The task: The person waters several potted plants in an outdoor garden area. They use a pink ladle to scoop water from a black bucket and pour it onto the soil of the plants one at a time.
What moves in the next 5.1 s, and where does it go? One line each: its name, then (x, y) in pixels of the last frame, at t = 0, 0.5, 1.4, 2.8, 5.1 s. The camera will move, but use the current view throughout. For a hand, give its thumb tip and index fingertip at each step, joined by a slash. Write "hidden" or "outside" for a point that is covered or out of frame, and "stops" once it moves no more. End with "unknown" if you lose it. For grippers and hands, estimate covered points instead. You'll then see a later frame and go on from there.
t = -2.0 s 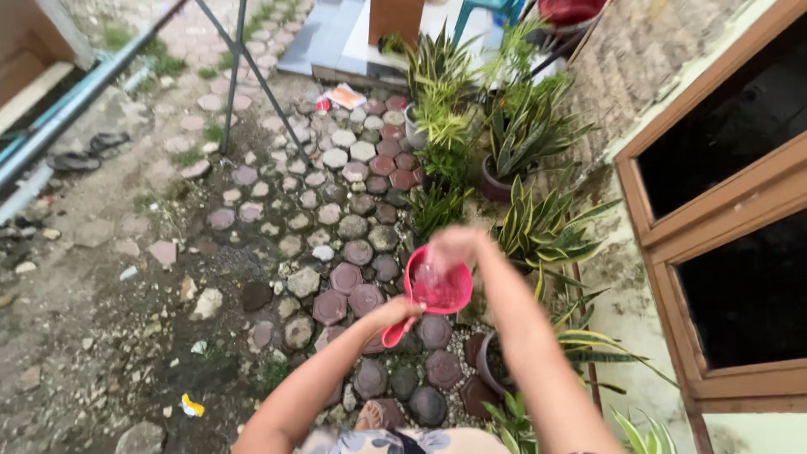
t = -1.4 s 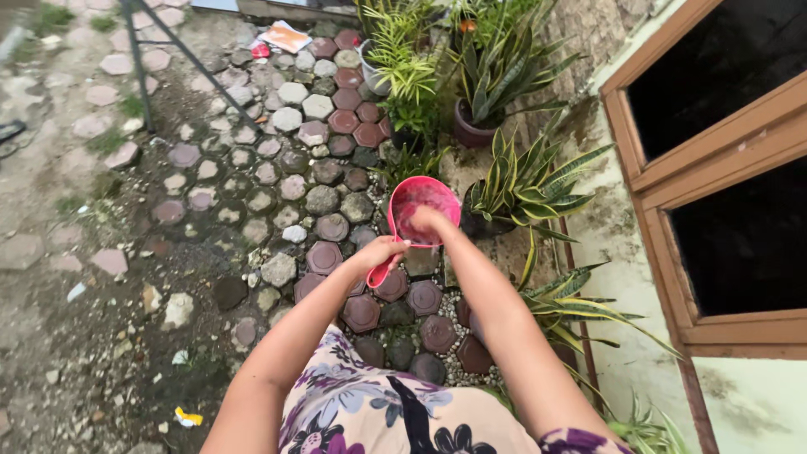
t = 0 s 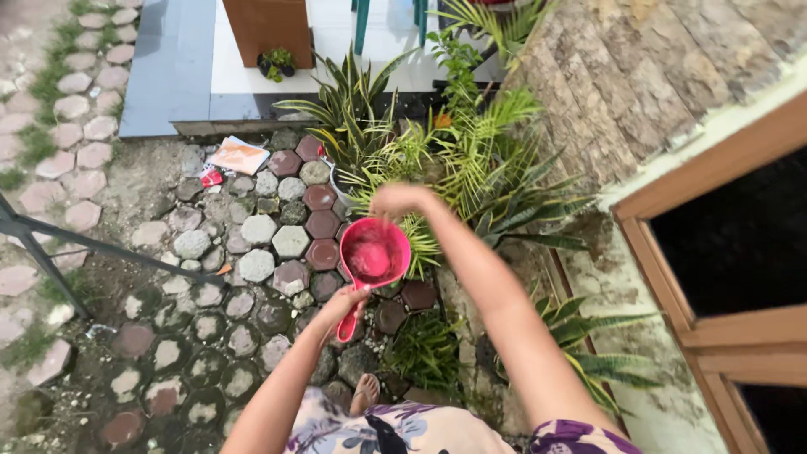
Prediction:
pink plastic ladle: (375, 255) (359, 178) (334, 92) (396, 53) (390, 80)
left hand: (367, 289)/(363, 297) (350, 209)/(345, 219) (325, 113)/(319, 119) (374, 65)/(373, 68) (362, 81)/(359, 82)
right hand: (379, 208)/(380, 213) (368, 110)/(366, 108) (360, 20)/(358, 21) (476, 15)/(475, 14) (482, 55)/(485, 63)

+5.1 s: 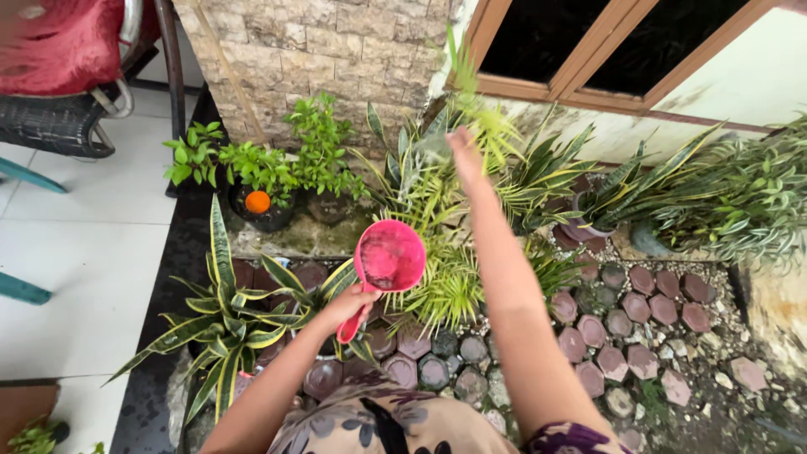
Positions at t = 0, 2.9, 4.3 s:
pink plastic ladle: (388, 259) (376, 415) outside
left hand: (378, 295)/(375, 300) (345, 445)/(333, 451) outside
right hand: (443, 144)/(439, 144) (455, 338)/(443, 333) (327, 453)/outside

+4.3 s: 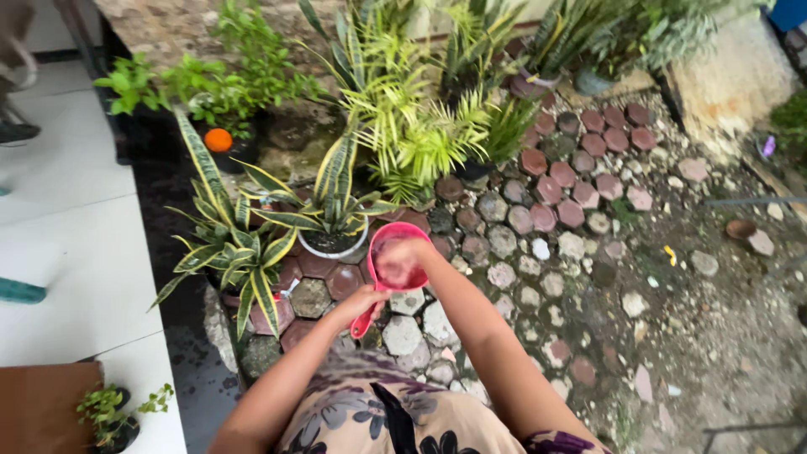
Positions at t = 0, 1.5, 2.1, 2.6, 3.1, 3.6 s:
pink plastic ladle: (398, 259) (288, 305) (287, 308) (307, 308) (320, 307) (321, 307)
left hand: (389, 292)/(381, 303) (285, 345)/(278, 354) (282, 348)/(275, 357) (298, 346)/(292, 356) (311, 345)/(302, 356) (313, 344)/(305, 354)
right hand: (376, 268)/(379, 271) (271, 306)/(271, 311) (309, 310)/(312, 311) (332, 207)/(330, 204) (311, 291)/(314, 298) (326, 296)/(333, 300)

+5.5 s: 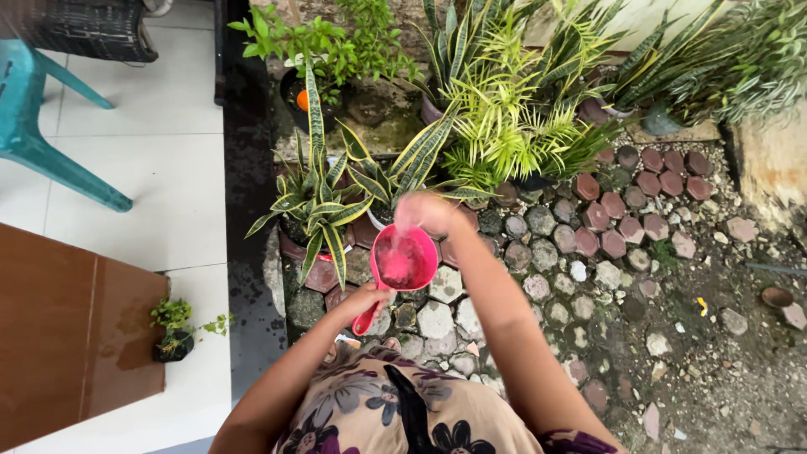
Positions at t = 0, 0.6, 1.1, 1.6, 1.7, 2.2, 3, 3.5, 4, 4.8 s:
pink plastic ladle: (402, 260) (411, 258) (422, 259) (417, 257) (414, 258) (404, 247) (387, 234) (397, 249) (402, 241) (395, 243)
left hand: (390, 292)/(389, 296) (401, 289)/(392, 298) (409, 288)/(400, 296) (405, 288)/(400, 294) (401, 289)/(397, 295) (397, 280)/(391, 287) (382, 267)/(376, 277) (391, 279)/(386, 286) (395, 272)/(389, 281) (388, 278)/(384, 285)
right hand: (405, 225)/(404, 227) (398, 273)/(400, 278) (455, 202)/(448, 204) (393, 177)/(387, 185) (420, 67)/(411, 86) (396, 228)/(388, 233) (402, 143)/(406, 154) (435, 126)/(417, 123) (414, 222)/(404, 220) (401, 212)/(397, 214)

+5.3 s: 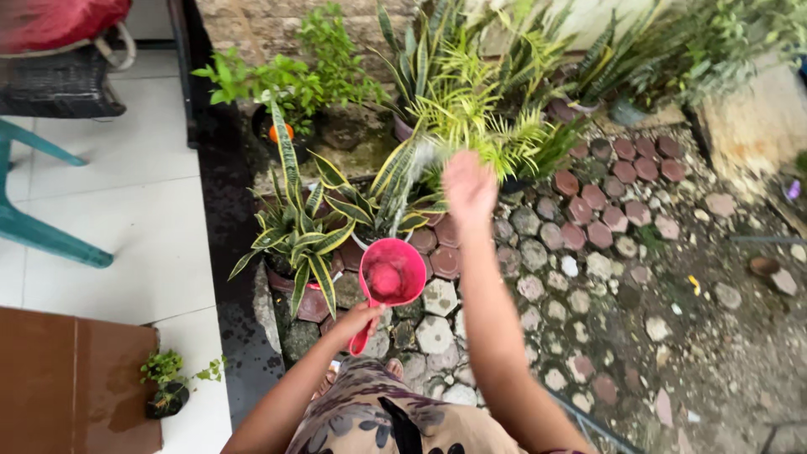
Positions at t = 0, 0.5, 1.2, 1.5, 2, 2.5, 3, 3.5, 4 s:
pink plastic ladle: (391, 275) (400, 253) (408, 185) (416, 171) (404, 136) (374, 131) (377, 117) (400, 119) (403, 122)
left hand: (383, 309)/(377, 316) (385, 286)/(380, 295) (400, 214)/(400, 221) (409, 197)/(409, 205) (404, 165)/(402, 173) (377, 153)/(375, 164) (372, 146)/(371, 154) (390, 143)/(385, 151) (392, 145)/(387, 152)
right hand: (479, 172)/(468, 164) (410, 244)/(398, 243) (451, 93)/(447, 100) (416, 162)/(406, 158) (415, 89)/(404, 92) (366, 31)/(352, 30) (385, 119)/(367, 126) outside (426, 74)/(416, 68)

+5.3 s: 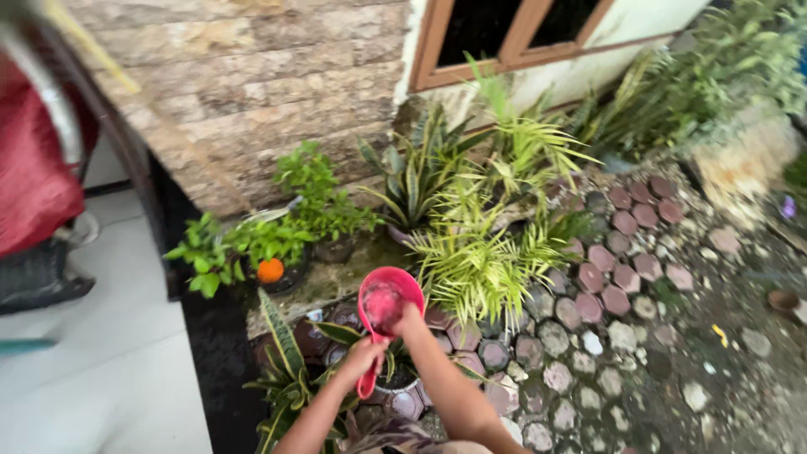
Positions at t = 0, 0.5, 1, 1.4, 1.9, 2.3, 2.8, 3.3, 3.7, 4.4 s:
pink plastic ladle: (390, 304) (482, 307) (537, 344) (600, 341) (616, 339) (628, 291) (631, 241) (642, 219) (666, 190) (699, 166)
left hand: (387, 343)/(385, 350) (467, 341)/(459, 352) (527, 372)/(521, 381) (586, 372)/(580, 380) (603, 362)/(594, 371) (610, 315)/(606, 321) (620, 264)/(616, 269) (633, 237)/(626, 244) (656, 211)/(654, 217) (695, 186)/(693, 191)
right hand: (394, 290)/(388, 290) (547, 257)/(536, 250) (577, 294)/(569, 287) (630, 315)/(625, 308) (713, 276)/(707, 272) (630, 283)/(623, 279) (673, 190)/(667, 186) (707, 155)/(698, 148) (677, 185)/(667, 183) (701, 161)/(701, 162)

